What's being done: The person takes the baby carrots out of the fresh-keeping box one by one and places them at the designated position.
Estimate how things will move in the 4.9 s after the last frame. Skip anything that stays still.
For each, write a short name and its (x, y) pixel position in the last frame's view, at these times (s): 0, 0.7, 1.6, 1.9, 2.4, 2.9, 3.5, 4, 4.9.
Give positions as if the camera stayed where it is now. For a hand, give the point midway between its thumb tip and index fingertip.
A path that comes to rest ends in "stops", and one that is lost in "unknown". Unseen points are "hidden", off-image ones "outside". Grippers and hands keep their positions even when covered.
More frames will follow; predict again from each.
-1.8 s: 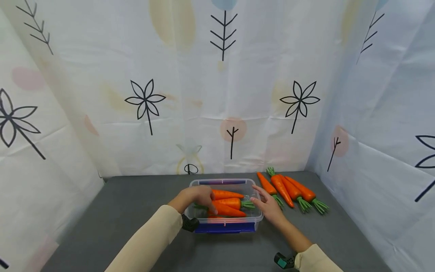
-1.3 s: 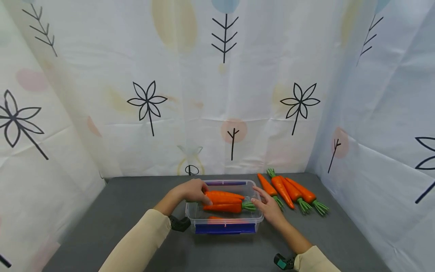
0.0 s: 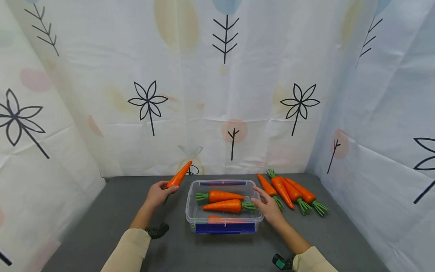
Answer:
orange carrot with green top: (177, 178) (173, 190) stops
orange carrot with green top: (229, 206) (229, 206) (229, 206) (229, 206) (229, 206) (229, 206) (230, 206) (229, 201) (223, 188)
left hand: (172, 186) (167, 197) (171, 184) (182, 176) (205, 178) (220, 200) (224, 215) (224, 210) (213, 190)

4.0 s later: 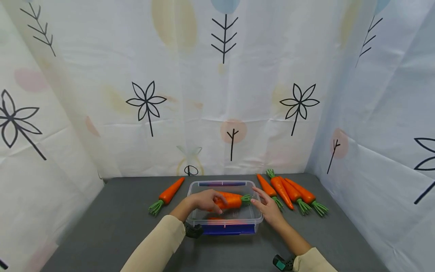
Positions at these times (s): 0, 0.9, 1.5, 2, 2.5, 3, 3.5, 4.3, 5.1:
orange carrot with green top: (229, 202) (222, 189) (203, 175) (179, 176) (164, 181) (158, 189) (160, 190) hidden (158, 192)
left hand: (223, 211) (212, 191) (192, 180) (171, 182) (155, 188) (149, 196) (152, 198) (172, 179) (209, 181)

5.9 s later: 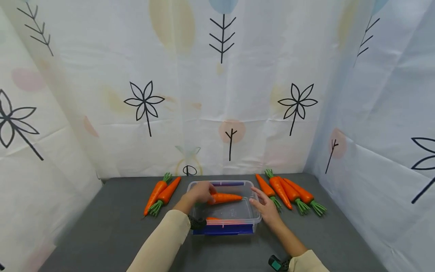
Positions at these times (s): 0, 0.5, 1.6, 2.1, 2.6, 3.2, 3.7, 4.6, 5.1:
orange carrot with green top: (219, 199) (221, 202) (206, 177) (178, 171) (154, 179) (145, 193) (145, 196) stops
left hand: (215, 199) (216, 204) (201, 179) (175, 174) (148, 184) (140, 198) (141, 199) (165, 176) (192, 179)

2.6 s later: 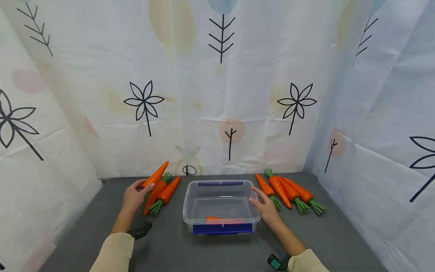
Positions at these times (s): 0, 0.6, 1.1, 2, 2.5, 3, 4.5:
orange carrot with green top: (154, 179) (145, 193) (145, 195) stops
left hand: (148, 183) (140, 198) (141, 199) (165, 176) (192, 179) (213, 194) (225, 220)

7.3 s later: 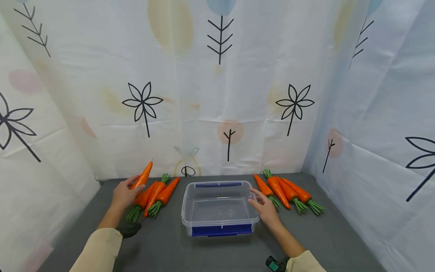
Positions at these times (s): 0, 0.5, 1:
orange carrot with green top: (141, 181) (134, 191) (132, 196)
left hand: (139, 182) (131, 193) (128, 198)

